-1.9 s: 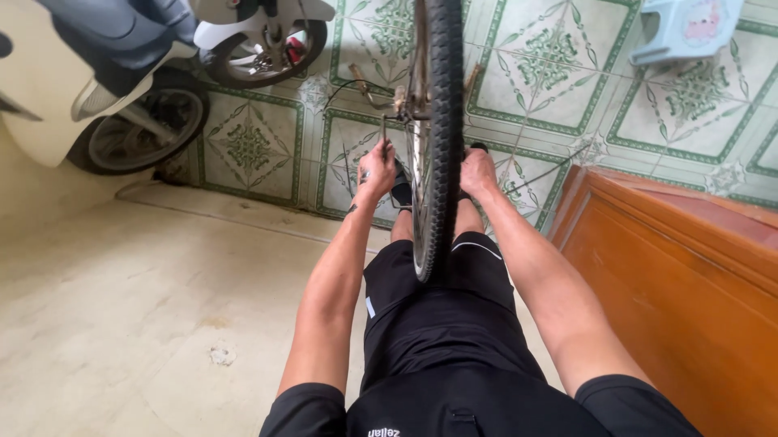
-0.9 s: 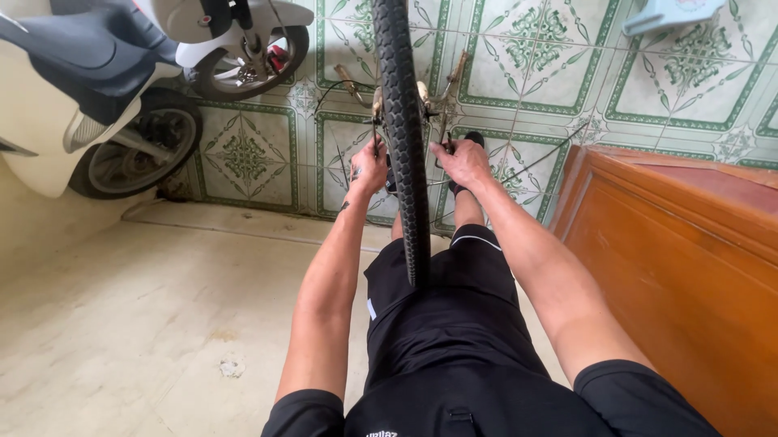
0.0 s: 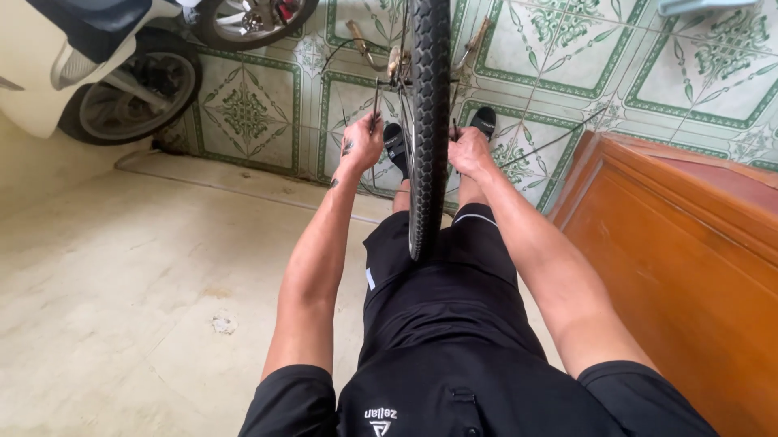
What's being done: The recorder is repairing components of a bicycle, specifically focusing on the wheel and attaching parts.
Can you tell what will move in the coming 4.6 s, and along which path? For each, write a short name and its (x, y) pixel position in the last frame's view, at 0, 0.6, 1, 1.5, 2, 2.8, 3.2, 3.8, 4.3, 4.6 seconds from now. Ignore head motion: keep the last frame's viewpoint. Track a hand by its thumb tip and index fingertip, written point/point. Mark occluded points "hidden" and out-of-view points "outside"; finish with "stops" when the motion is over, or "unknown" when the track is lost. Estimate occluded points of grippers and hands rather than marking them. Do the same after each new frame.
bent U-shaped metal wire stay: (373, 119) (381, 177) (422, 273) (594, 296) outside outside outside outside (764, 313) (760, 313)
dark double open-ended wrench: (455, 132) (467, 178) (478, 218) outside outside outside outside outside outside outside
left hand: (380, 119)/(378, 113) (390, 165)/(385, 154) (380, 242)/(381, 233) (474, 268)/(488, 237) (610, 228)/(619, 239) (684, 292)/(684, 297) (701, 341)/(697, 332) (665, 348)/(652, 336) (643, 338)/(627, 330) (648, 340)/(631, 330)
right hand: (434, 137)/(447, 145) (451, 167)/(452, 167) (454, 225)/(469, 227) outside/(703, 201) outside outside outside outside outside/(774, 338) outside/(772, 330)

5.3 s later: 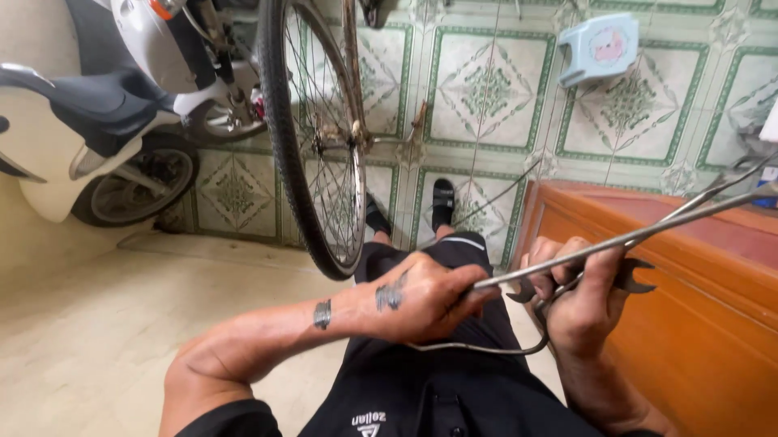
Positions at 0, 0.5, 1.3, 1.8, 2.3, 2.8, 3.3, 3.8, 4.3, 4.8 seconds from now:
bent U-shaped metal wire stay: (547, 269) (494, 242) (338, 334) (345, 273) (352, 226) (351, 221) stops
dark double open-ended wrench: (581, 282) (561, 224) (369, 294) (366, 248) hidden hidden hidden hidden hidden hidden
left hand: (491, 303)/(481, 298) (444, 234)/(450, 244) (300, 330)/(297, 319) (319, 256)/(315, 245) (334, 209)/(332, 200) (330, 205)/(330, 199) (334, 208)/(333, 203) (326, 206)/(324, 201) stops
right hand: (614, 244)/(566, 281) (577, 184)/(547, 212) (346, 302)/(372, 298) (354, 252)/(365, 256) (355, 207)/(373, 213) (358, 202)/(367, 204) (372, 190)/(382, 200) (364, 199)/(372, 202) (368, 207)/(372, 212) (368, 207)/(374, 209)

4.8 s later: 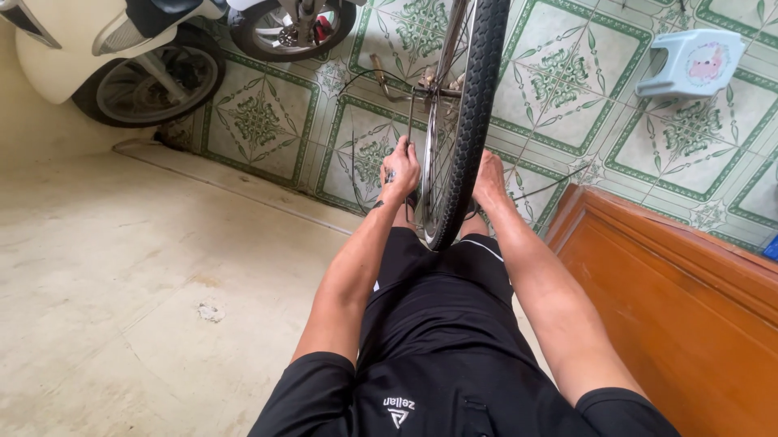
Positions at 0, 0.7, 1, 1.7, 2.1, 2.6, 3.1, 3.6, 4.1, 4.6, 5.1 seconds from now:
bent U-shaped metal wire stay: (432, 164) (431, 164) (447, 168) (440, 170) (428, 170) (427, 166) (428, 159) hidden hidden hidden hidden
dark double open-ended wrench: hidden hidden (471, 145) (469, 143) (466, 140) (474, 134) (501, 164) (561, 182) (537, 239) (527, 230) (531, 232)
small metal axle nut: hidden hidden hidden hidden hidden hidden hidden hidden hidden (587, 240) (565, 239)
left hand: (412, 145)/(410, 140) (416, 145)/(413, 142) (410, 156)/(407, 149) (403, 149)/(402, 159) (404, 136)/(405, 134) (391, 127)/(394, 134) (398, 123)/(392, 117) (339, 243)/(341, 200) (531, 205)/(566, 192) (537, 205)/(551, 205) (528, 196)/(543, 206)
right hand: (463, 159)/(466, 162) (465, 144)/(465, 153) (467, 140)/(467, 156) (466, 136)/(464, 149) (461, 136)/(465, 146) (468, 135)/(473, 134) (504, 154)/(498, 158) (548, 186)/(553, 195) (544, 257)/(550, 237) (580, 243)/(567, 219) (568, 244)/(566, 224)

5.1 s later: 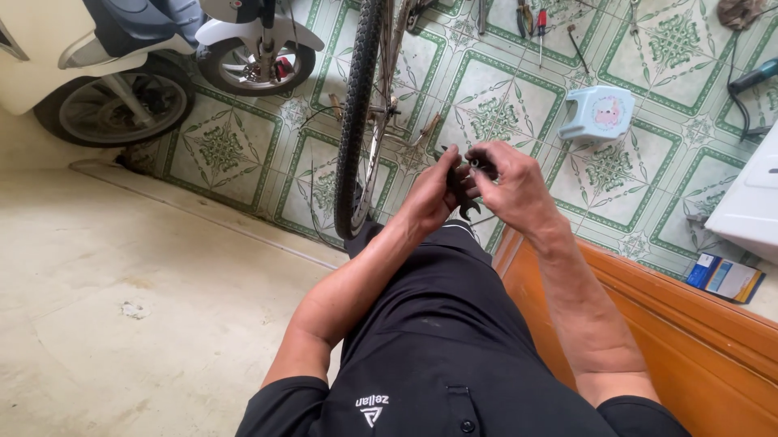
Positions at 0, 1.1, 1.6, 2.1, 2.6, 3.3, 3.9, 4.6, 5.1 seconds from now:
dark double open-ended wrench: (457, 185) (269, 211) (302, 205) (312, 208) stops
small metal axle nut: (473, 166) (424, 123) (414, 118) (409, 117) stops
left hand: (452, 150)/(466, 161) (236, 186)/(252, 187) (282, 177)/(295, 184) (293, 179)/(308, 182) stops
right hand: (475, 171)/(472, 153) (424, 123)/(427, 117) (417, 117)/(421, 118) (416, 117)/(418, 113) (410, 119)/(411, 114) stops

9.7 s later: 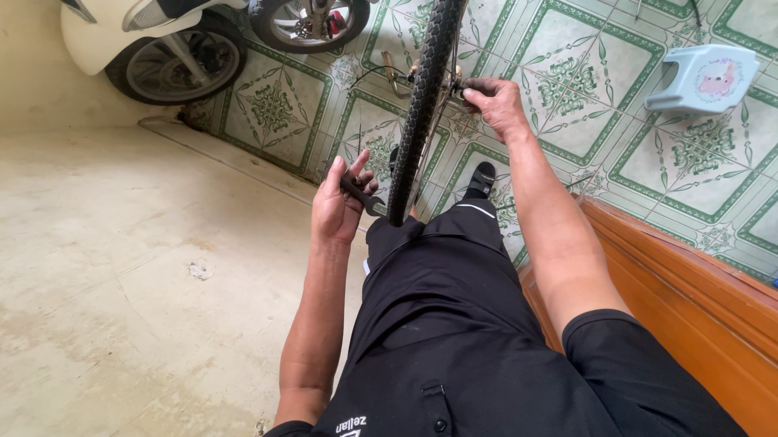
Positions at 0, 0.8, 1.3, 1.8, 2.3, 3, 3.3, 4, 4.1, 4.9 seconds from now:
dark double open-ended wrench: (357, 191) (352, 189) (344, 180) (322, 160) (302, 168) (267, 185) (296, 203) (462, 253) (463, 246) (458, 232)
small metal axle nut: (462, 90) (466, 87) (448, 97) (420, 110) (420, 110) (420, 110) (420, 110) (420, 110) (420, 110) hidden
small metal axle nut: hidden hidden (351, 171) (335, 152) hidden hidden hidden (395, 101) stops
left hand: (335, 159)/(354, 157) (327, 155)/(342, 160) (326, 153)/(343, 153) (323, 141)/(320, 131) (314, 149)/(307, 138) (253, 132)/(239, 121) (303, 88)/(304, 69) (387, 96)/(373, 86) (390, 96)/(376, 86) (392, 93)/(372, 80)
right hand: (466, 91)/(465, 83) (468, 78)/(464, 89) (477, 75)/(468, 92) (509, 103)/(516, 104) (308, 198)/(308, 175) (274, 207)/(277, 180) (302, 229)/(305, 211) (457, 270)/(460, 256) (455, 264)/(459, 252) (452, 247)/(455, 234)

